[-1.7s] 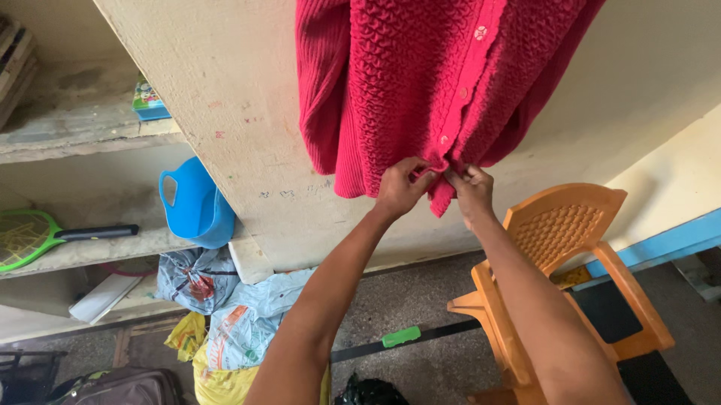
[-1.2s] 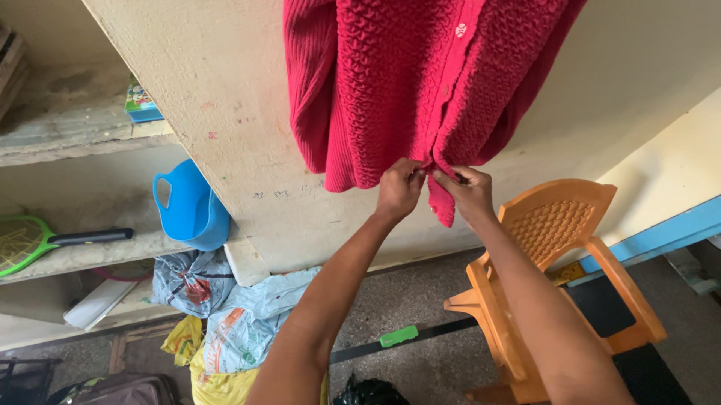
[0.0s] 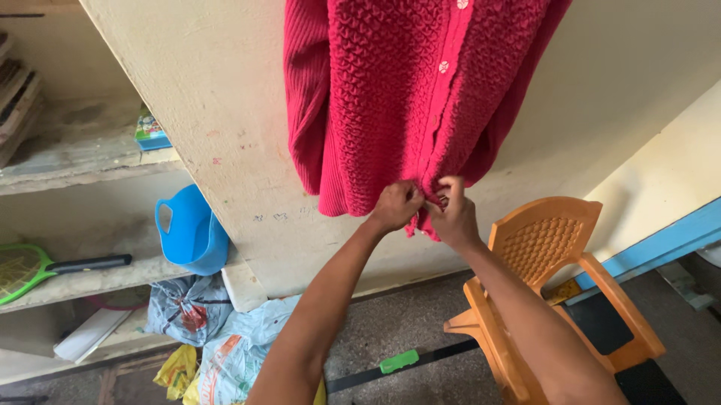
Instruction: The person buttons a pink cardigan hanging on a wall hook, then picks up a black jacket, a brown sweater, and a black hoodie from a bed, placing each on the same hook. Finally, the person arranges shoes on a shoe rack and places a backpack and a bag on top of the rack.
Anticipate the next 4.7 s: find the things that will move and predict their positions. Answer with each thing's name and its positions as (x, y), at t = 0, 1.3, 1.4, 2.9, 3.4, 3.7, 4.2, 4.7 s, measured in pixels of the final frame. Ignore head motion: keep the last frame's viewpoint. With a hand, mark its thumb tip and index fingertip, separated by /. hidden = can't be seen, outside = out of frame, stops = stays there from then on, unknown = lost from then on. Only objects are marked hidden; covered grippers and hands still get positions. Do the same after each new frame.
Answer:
pink knitted cardigan: (408, 88) (423, 25) (425, 22) (434, 40) (359, 58) (359, 58) (359, 58) hidden
left hand: (420, 197)/(414, 198) (436, 42)/(430, 42) (435, 39)/(429, 38) (430, 75)/(427, 69) (453, 135)/(454, 123) (494, 207)/(498, 193) (574, 404)/(589, 374) outside
right hand: (425, 202)/(435, 182) (447, 59)/(461, 54) (444, 52)/(461, 45) (456, 100)/(461, 95) (488, 206)/(501, 190) (523, 284)/(545, 268) outside outside

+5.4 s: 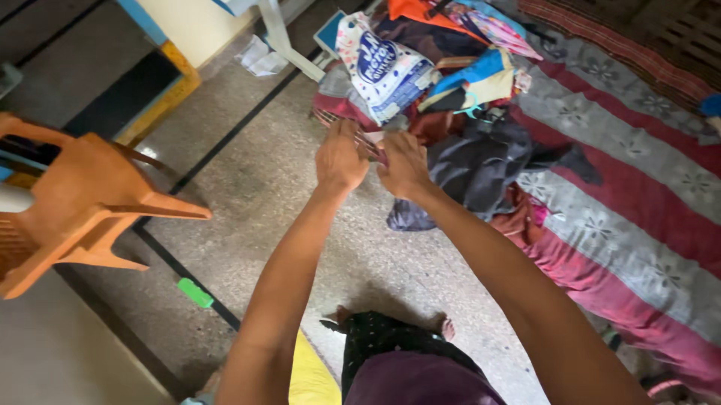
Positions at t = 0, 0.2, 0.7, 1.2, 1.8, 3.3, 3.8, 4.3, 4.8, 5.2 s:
black jacket with teal hanger: (473, 169) (473, 169) (473, 169) (473, 169) (458, 166) (495, 83) (350, 68) (118, 103) outside outside
left hand: (363, 146)/(355, 126) (412, 160)/(407, 140) (461, 209)/(455, 194) (443, 180)/(444, 167) (435, 156)/(431, 152) (463, 43)/(439, 34) (264, 71)/outside outside outside outside
right hand: (379, 169)/(379, 143) (424, 188)/(425, 167) (470, 208)/(476, 191) (475, 186)/(481, 170) (492, 175)/(490, 156) outside outside outside outside outside

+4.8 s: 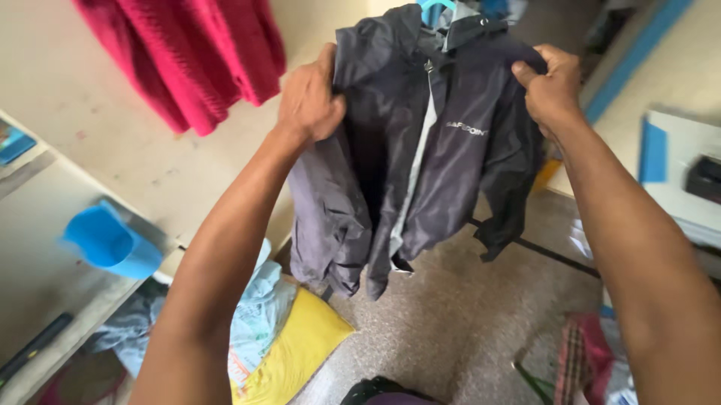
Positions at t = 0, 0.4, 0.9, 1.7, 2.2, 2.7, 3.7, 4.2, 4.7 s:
black jacket with teal hanger: (411, 152) (346, 129) (298, 77) (265, 2) (256, 9) (259, 4) (232, 75) stops
left hand: (329, 93)/(330, 50) (255, 55)/(252, 26) outside outside outside outside (330, 49)/(309, 5) (396, 105)/(379, 59) (447, 217)/(439, 167)
right hand: (511, 67)/(512, 64) (417, 31)/(420, 23) outside outside outside outside (365, 40)/(381, 6) (430, 112)/(456, 79) (485, 232)/(517, 198)

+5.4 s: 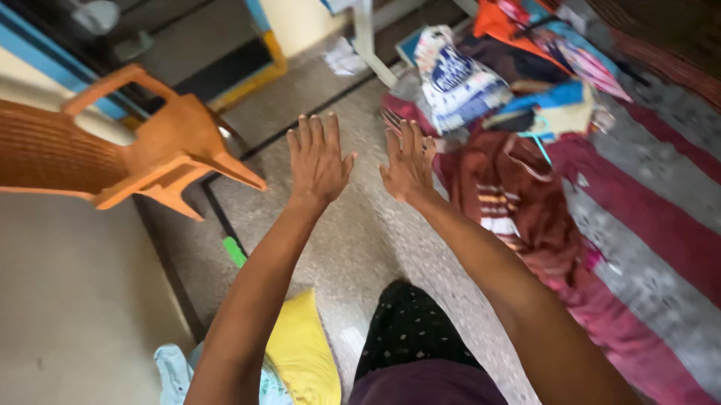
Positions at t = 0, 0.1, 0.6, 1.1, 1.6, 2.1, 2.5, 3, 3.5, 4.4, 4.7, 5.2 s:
brown striped sweater with teal hanger: (513, 202) (513, 202) (513, 202) (513, 202) (513, 202) (513, 202) (522, 139) (521, 134) (572, 97) outside (629, 235) (337, 151)
left hand: (354, 156)/(330, 115) (373, 167)/(352, 126) (488, 191)/(476, 149) (524, 178)/(515, 142) (492, 173)/(488, 145) (485, 147)/(470, 121) (488, 139)/(484, 137) (497, 118)/(499, 119) (500, 100)/(505, 101) (485, 185)/(487, 167) (418, 162)/(420, 139) (283, 101)/(265, 97)
right hand: (381, 170)/(391, 130) (400, 186)/(413, 146) (506, 213)/(532, 182) (566, 204)/(592, 173) (555, 194)/(577, 171) (548, 180)/(562, 176) (536, 173)/(555, 163) (533, 175)/(534, 174) (568, 142)/(572, 132) (599, 131)/(601, 122) (539, 93)/(547, 78) (377, 37)/(380, 32)

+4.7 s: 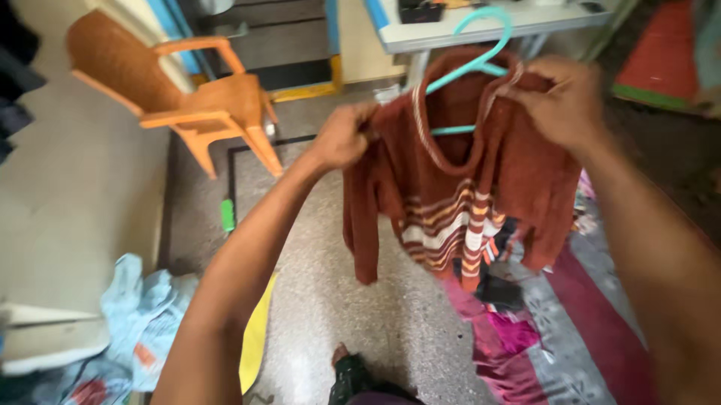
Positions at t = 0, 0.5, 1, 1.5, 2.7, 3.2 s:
brown striped sweater with teal hanger: (456, 174) (308, 89) (232, 35) (172, 4) (122, 9) outside
left hand: (374, 140)/(382, 119) (240, 24)/(224, 15) outside outside outside outside
right hand: (500, 94)/(512, 82) (362, 6)/(367, 2) outside outside outside outside

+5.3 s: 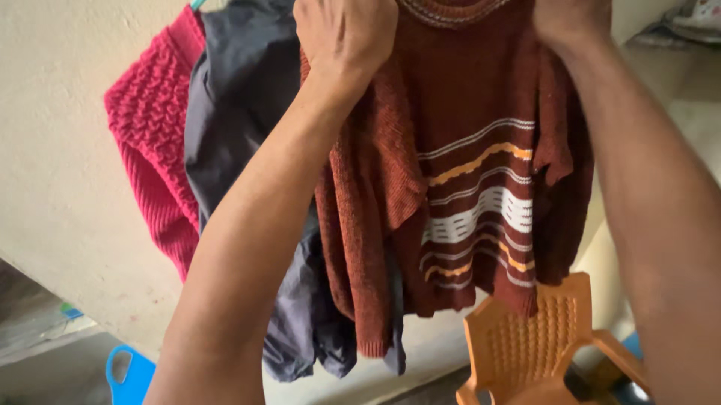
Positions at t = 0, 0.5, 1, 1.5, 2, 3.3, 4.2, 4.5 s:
brown striped sweater with teal hanger: (456, 152) (462, 144) (448, 158) (432, 180) stops
left hand: outside outside (400, 18)/outside (450, 158)/(427, 103) (454, 278)/(458, 247) outside unknown

